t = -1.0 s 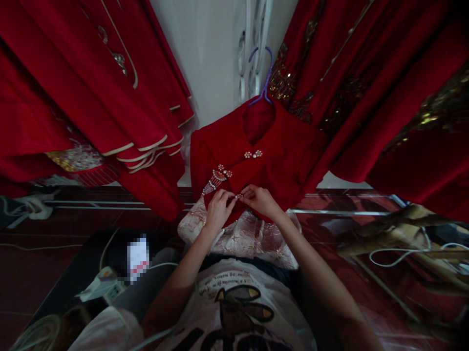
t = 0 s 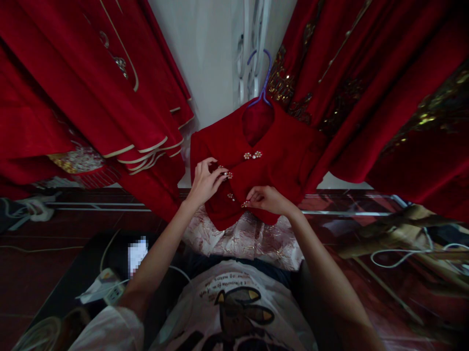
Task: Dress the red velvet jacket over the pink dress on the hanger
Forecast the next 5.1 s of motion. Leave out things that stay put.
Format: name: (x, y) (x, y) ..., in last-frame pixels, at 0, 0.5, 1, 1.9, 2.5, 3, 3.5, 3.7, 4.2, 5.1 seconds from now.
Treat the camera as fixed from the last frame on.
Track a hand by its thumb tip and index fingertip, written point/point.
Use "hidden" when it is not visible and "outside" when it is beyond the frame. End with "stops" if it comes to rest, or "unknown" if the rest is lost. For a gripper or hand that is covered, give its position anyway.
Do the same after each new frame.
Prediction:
red velvet jacket: (255, 168) (255, 167) (259, 168) (258, 132) (259, 128) (260, 129) (190, 195) (195, 201) stops
pink brocade dress: (245, 241) (245, 241) (245, 241) (245, 241) (245, 241) (245, 241) (248, 206) (249, 207) (250, 203) (249, 215)
left hand: (225, 177)/(227, 170) (235, 166)/(237, 162) (260, 158)/(257, 157) (225, 152)/(221, 160) (221, 151)/(213, 131) (198, 134)/(206, 132) (206, 156)/(210, 155) (204, 128)/(208, 127) (199, 136)/(199, 139) (235, 161)/(232, 161)
right hand: (248, 204)/(248, 202) (251, 210)/(251, 207) (261, 207)/(257, 205) (270, 145)/(296, 133) (287, 132)/(314, 119) (311, 127)/(320, 123) (322, 130)/(320, 146) (318, 136)/(315, 138) (340, 137)/(334, 137) (308, 167)/(306, 169)

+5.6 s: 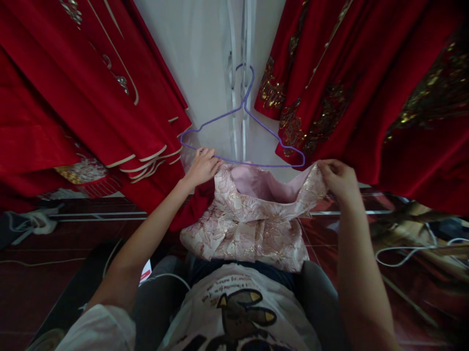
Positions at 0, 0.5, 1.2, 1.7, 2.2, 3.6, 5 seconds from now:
red velvet jacket: (194, 207) (194, 207) (194, 207) (194, 207) (194, 207) (194, 205) (180, 173)
pink brocade dress: (249, 216) (248, 215) (247, 208) stops
left hand: (223, 164)/(219, 166) (227, 167)/(224, 168) (194, 147)/(196, 154) (184, 155)/(188, 157) (209, 129)/(210, 133) (213, 184)/(212, 180) (190, 132)/(187, 138)
right hand: (318, 162)/(317, 163) (319, 148)/(316, 148) unknown

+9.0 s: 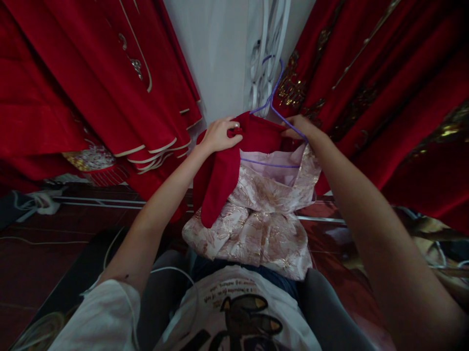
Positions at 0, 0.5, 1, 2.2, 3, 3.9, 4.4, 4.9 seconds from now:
red velvet jacket: (234, 151) (250, 141) (255, 143) (266, 156) (266, 162) stops
left hand: (237, 137)/(238, 136) (235, 141)/(234, 141) (237, 144)/(237, 142) (251, 173)/(252, 169) (257, 165)/(259, 160) (268, 164)/(262, 164) (265, 165)/(262, 166) (267, 165)/(270, 166)
right hand: (283, 137)/(280, 133) (305, 112)/(303, 114) (321, 136)/(328, 125) (254, 158)/(257, 159) (270, 163)/(271, 157) (270, 163)/(270, 155) (268, 165)/(269, 156) (266, 182)/(268, 155)

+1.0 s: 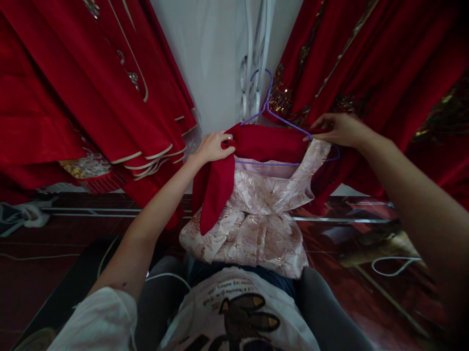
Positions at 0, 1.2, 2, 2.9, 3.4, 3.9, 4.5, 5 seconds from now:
red velvet jacket: (248, 146) (258, 158) (258, 164) (258, 165) (258, 165) (258, 164) (258, 165) (256, 167)
left hand: (231, 148)/(231, 146) (244, 174)/(246, 171) (250, 166)/(251, 162) (260, 165)/(254, 165) (256, 167)/(254, 168) (259, 167)/(262, 167) (237, 176)/(239, 173) (226, 188)/(223, 180)
right hand: (307, 138)/(313, 128) (247, 160)/(249, 161) (261, 164)/(262, 159) (261, 165)/(261, 157) (259, 166)/(260, 157) (258, 183)/(259, 157) (287, 194)/(288, 178) (238, 188)/(238, 182)

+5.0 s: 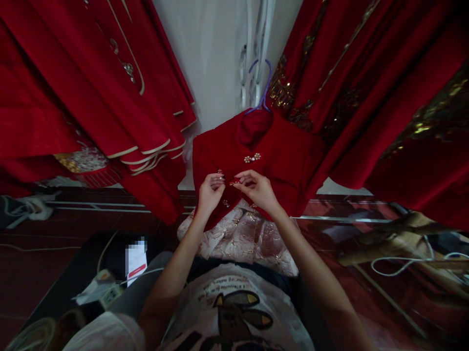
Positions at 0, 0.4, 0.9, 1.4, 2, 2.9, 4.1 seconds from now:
left hand: (223, 184)/(221, 177) (226, 180)/(225, 175) (225, 180)/(224, 176) (235, 212)/(228, 204) (232, 206)/(230, 201) (232, 206)/(230, 201) (224, 200)/(224, 199)
right hand: (235, 185)/(236, 179) (230, 176)/(229, 172) (231, 175)/(229, 172) (255, 198)/(253, 196) (251, 212)/(251, 204) (237, 200)/(235, 197) (252, 187)/(249, 187)

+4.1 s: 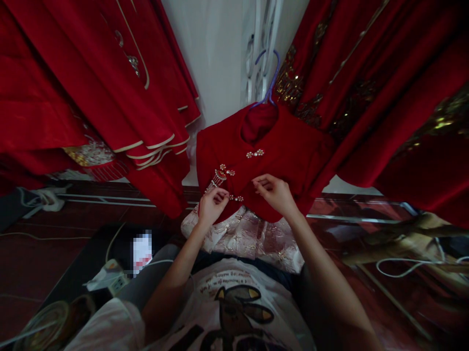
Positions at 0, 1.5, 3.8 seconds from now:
red velvet jacket: (259, 164) (260, 164) (265, 135)
left hand: (228, 196)/(228, 195) (230, 174)/(232, 174) unknown
right hand: (256, 183)/(253, 183) (249, 205)/(248, 202) (313, 126)/(326, 138)

